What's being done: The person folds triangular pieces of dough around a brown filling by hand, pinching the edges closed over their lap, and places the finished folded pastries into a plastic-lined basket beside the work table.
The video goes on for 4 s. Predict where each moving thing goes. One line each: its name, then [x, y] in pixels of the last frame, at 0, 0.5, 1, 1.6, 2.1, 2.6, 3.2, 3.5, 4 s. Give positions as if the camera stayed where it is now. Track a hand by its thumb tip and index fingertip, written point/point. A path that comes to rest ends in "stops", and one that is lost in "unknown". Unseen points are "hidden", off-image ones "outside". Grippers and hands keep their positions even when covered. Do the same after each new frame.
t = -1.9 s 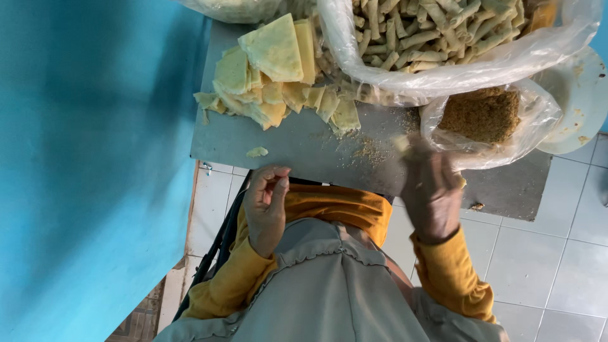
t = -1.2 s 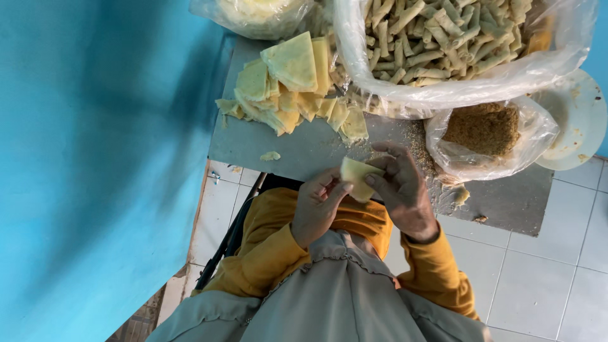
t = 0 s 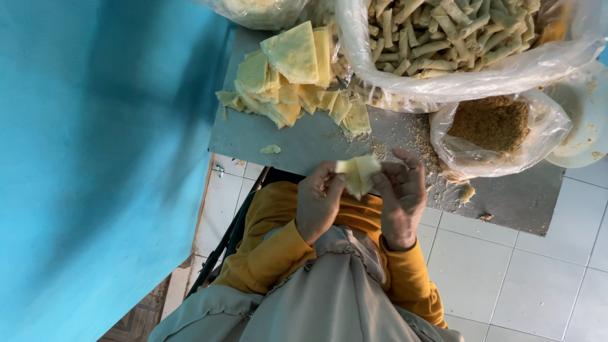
triangular yellow dough wrapper: [364, 172] [389, 150] [362, 171] [362, 171] [355, 174] [358, 168] [358, 171] [358, 171] [351, 169]
left hand: [346, 174]/[351, 173] [302, 144]/[292, 124] [344, 191]/[346, 177] [343, 192]/[346, 180] [342, 188]/[346, 178] [342, 190]/[344, 179] [342, 181]/[339, 169] [340, 178]/[336, 167] [339, 179]/[333, 170]
right hand: [373, 178]/[393, 152] [388, 164]/[402, 145] [470, 222]/[463, 196] [451, 223]/[438, 208] [378, 177]/[357, 153] [376, 194]/[356, 170] [511, 108]/[510, 98] [506, 107]/[515, 90] [361, 173]/[363, 168]

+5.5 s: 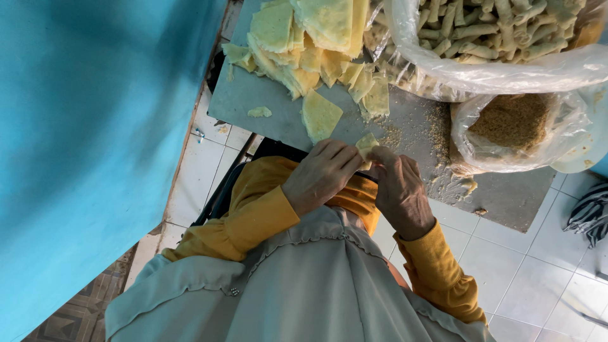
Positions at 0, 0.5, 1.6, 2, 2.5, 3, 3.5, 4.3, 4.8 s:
triangular yellow dough wrapper: [367, 149] [367, 149] [369, 142] [368, 146] [372, 144] [367, 131] hidden hidden hidden
triangular yellow dough wrapper: [320, 115] [320, 115] [320, 115] [320, 115] [320, 115] [326, 123] [344, 129] [368, 155] [372, 152]
left hand: [349, 172]/[359, 159] [354, 164]/[361, 153] [357, 153]/[360, 144] [352, 153]/[356, 147] [352, 171]/[357, 144] [312, 110]/[321, 90] [332, 117]/[329, 112] [369, 145]/[371, 135] [365, 147]/[365, 134]
right hand: [379, 166]/[375, 150] [368, 172]/[373, 153] [379, 154]/[382, 137] [380, 153]/[384, 130] [377, 161]/[380, 142] [384, 134]/[390, 110] [356, 130]/[381, 101] [385, 150]/[412, 123] [387, 154]/[408, 129]

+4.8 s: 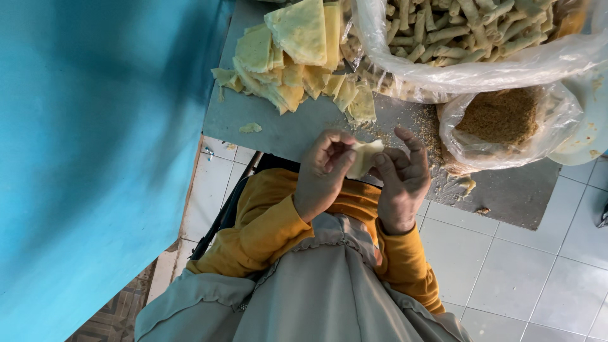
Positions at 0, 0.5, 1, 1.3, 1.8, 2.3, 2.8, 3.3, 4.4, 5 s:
triangular yellow dough wrapper: [366, 157] [416, 148] [357, 162] stops
triangular yellow dough wrapper: hidden [319, 131] [297, 122] stops
left hand: [356, 152]/[355, 139] [316, 125]/[313, 116] [337, 179]/[340, 167] [337, 181]/[340, 170] [335, 177]/[337, 170] [336, 176]/[339, 167] [337, 177]/[338, 169] [337, 177]/[339, 168] [336, 173]/[334, 171] [337, 173]/[334, 170]
right hand: [380, 157]/[399, 132] [425, 150]/[452, 135] [428, 191]/[428, 175] [473, 218]/[463, 186] [409, 181]/[384, 162] [376, 169]/[357, 141] [488, 141]/[475, 133] [468, 117]/[483, 102] [370, 178]/[364, 174] [369, 175]/[361, 172]

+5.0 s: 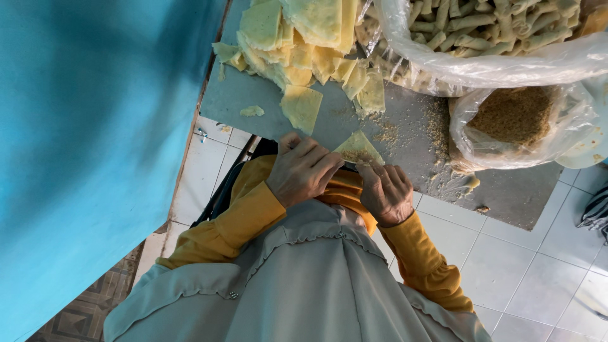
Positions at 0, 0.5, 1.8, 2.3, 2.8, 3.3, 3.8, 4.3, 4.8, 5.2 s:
triangular yellow dough wrapper: [358, 151] [361, 149] [358, 145] [357, 142] [360, 137] [360, 134] [360, 130] hidden hidden hidden
triangular yellow dough wrapper: [301, 107] [301, 107] [301, 107] [301, 107] [301, 107] [301, 107] [301, 107] [313, 112] [360, 146] [358, 149]
left hand: [339, 163]/[336, 160] [340, 174]/[348, 156] [343, 164]/[350, 154] [348, 164]/[353, 149] [343, 154]/[350, 144] [346, 150]/[347, 141] [359, 152]/[352, 112] [328, 131]/[324, 127] [349, 173]/[353, 155] [340, 170]/[349, 159]
right hand: [370, 167]/[363, 164] [363, 172]/[358, 169] [363, 164]/[368, 143] [366, 160]/[367, 134] [367, 150]/[368, 121] [373, 142]/[376, 112] [369, 149]/[377, 117] [501, 100]/[510, 72] [485, 203]/[464, 182] [466, 170]/[483, 172]

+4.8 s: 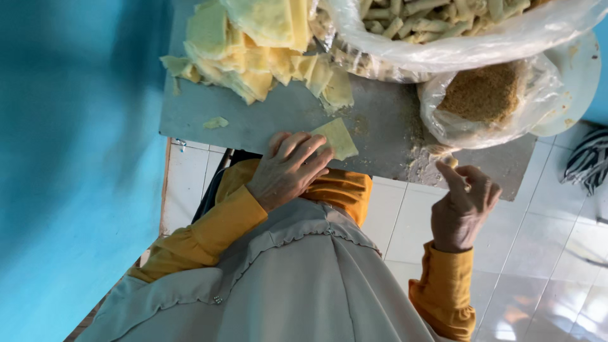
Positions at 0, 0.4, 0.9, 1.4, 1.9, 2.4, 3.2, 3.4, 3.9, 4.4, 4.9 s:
left hand: [329, 168]/[330, 150] [320, 166]/[327, 154] [317, 163]/[328, 152] [315, 162]/[327, 152] [320, 166]/[325, 157] [322, 174]/[335, 159] [322, 168]/[327, 158] [320, 168]/[326, 160] [322, 168]/[322, 153] [317, 155]/[310, 148] [321, 156]/[316, 152]
right hand: [466, 180]/[443, 162] [445, 149]/[461, 149] [468, 135]/[470, 135] [451, 163]/[422, 144] [459, 179]/[429, 162] [358, 153]/[339, 130] [364, 165]/[349, 153] [393, 165]/[367, 151] [471, 81]/[480, 74] [348, 147]/[351, 137] [363, 153]/[363, 143]

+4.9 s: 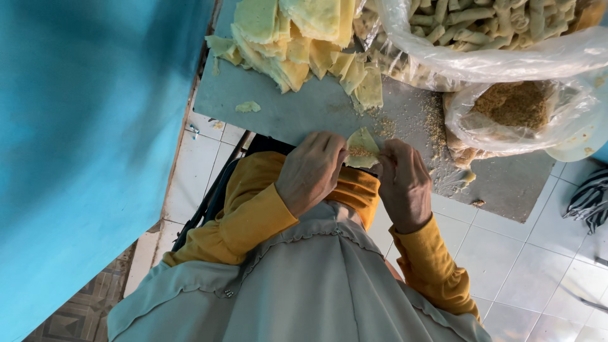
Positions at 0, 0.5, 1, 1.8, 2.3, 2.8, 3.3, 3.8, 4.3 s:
triangular yellow dough wrapper: [361, 150] [365, 149] [363, 149] [362, 138] [362, 134] [362, 138] [362, 141] [363, 136] [524, 22]
left hand: [343, 155]/[339, 149] [345, 177]/[358, 155] [342, 172]/[354, 154] [352, 160]/[354, 148] [350, 149]/[354, 140] [348, 149]/[348, 141] [348, 161]/[349, 147] [357, 148]/[352, 111] [323, 111]/[326, 91]
right hand: [384, 157]/[387, 146] [378, 161]/[386, 137] [386, 159]/[386, 133] [368, 156]/[369, 131] [372, 146]/[374, 119] [370, 143]/[377, 113] [369, 152]/[376, 132] [383, 158]/[378, 120] [495, 70]/[511, 29]

